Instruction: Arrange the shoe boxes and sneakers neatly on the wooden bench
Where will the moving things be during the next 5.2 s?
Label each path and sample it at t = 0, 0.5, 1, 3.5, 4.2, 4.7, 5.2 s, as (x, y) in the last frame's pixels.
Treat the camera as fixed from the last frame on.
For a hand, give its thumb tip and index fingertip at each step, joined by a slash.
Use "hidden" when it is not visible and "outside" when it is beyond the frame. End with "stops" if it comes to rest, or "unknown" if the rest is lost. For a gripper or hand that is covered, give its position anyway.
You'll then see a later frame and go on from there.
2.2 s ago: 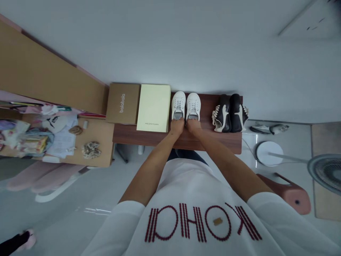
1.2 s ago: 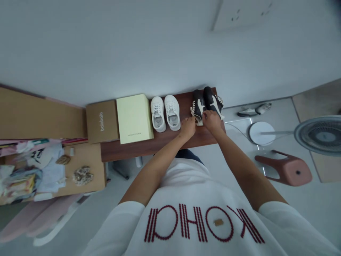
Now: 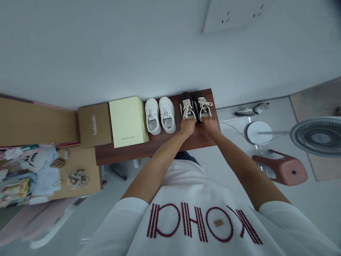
white sneaker: (167, 114) (167, 114) (167, 114) (172, 118) (172, 123) stops
black sneaker with cream laces: (188, 109) (188, 108) (188, 108) (187, 109) (190, 113) (191, 115) (191, 115)
left hand: (193, 126)/(193, 123) (193, 123)/(194, 123) (195, 123)/(194, 121) (178, 131)/(177, 121) unknown
right hand: (202, 124)/(203, 121) (202, 120)/(201, 121) (200, 121)/(202, 119) (205, 127)/(209, 120) (213, 119)/(214, 119) (210, 124)/(215, 120) (134, 140)/(142, 133)

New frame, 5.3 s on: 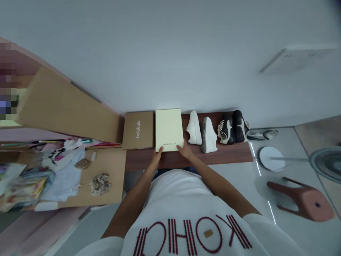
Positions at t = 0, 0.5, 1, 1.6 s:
pale yellow shoe box: (169, 130) (181, 130) (172, 130) (179, 132)
left hand: (163, 146)/(161, 146) (175, 147)/(173, 144) (182, 154)/(175, 143) (173, 145)/(172, 141)
right hand: (175, 146)/(180, 140) (187, 147)/(192, 142) unknown

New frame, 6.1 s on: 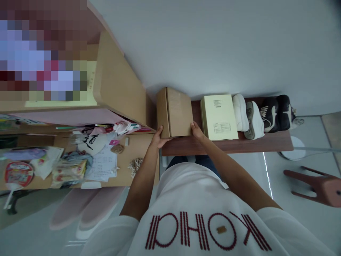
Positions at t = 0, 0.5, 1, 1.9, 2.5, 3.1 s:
left hand: (161, 124)/(167, 125) (170, 128)/(165, 121) (163, 127)/(169, 129) (164, 131)/(160, 129) (166, 129)/(161, 127) (164, 125)/(157, 123)

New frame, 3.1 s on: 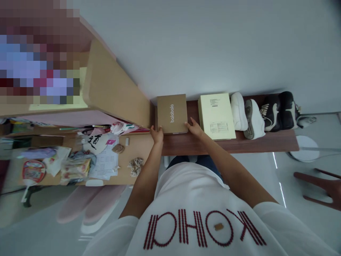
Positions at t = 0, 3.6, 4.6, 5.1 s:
pale yellow shoe box: (217, 117) (207, 117) (204, 114) (205, 112)
left hand: (161, 126)/(154, 124) (202, 132)/(194, 127) (198, 132)/(191, 132) (236, 127)/(228, 122)
right hand: (183, 121)/(190, 117) (223, 125)/(217, 123) (227, 123)/(223, 123) (266, 126)/(261, 127)

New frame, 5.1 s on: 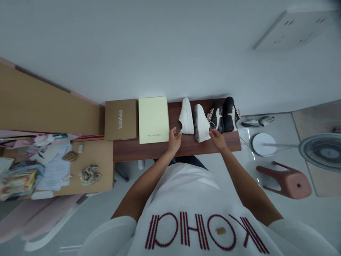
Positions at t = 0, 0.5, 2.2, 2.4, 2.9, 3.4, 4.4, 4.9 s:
white sneaker: (201, 124) (200, 123) (194, 118) stops
black sneaker with cream laces: (216, 117) (216, 117) (215, 118) (215, 116) (210, 115) stops
black sneaker with cream laces: (230, 114) (230, 114) (229, 114) (229, 113) (225, 113) stops
right hand: (208, 131)/(208, 132) (200, 139)/(203, 138) (228, 129)/(231, 127) (226, 129)/(229, 127) (223, 129)/(224, 127) (223, 127)/(221, 126) (220, 128)/(218, 124) (195, 150)/(194, 147)

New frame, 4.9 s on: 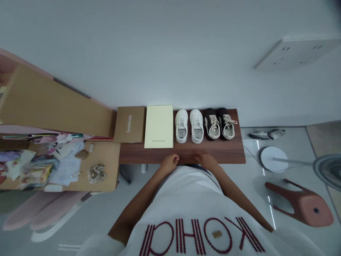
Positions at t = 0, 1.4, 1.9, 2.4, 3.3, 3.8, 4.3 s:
black sneaker with cream laces: (212, 124) (218, 128) (221, 129) stops
black sneaker with cream laces: (226, 124) (234, 126) stops
left hand: (178, 160)/(180, 159) (214, 136)/(215, 136) (163, 149)/(157, 146) (153, 157)/(151, 147) (117, 136)/(117, 132) (122, 145)/(116, 133) (128, 147)/(127, 138)
right hand: (198, 159)/(197, 155) (242, 135)/(235, 135) (217, 135)/(218, 129) (171, 138)/(169, 139) (143, 137)/(147, 130) (143, 133)/(139, 137) (146, 137)/(150, 135)

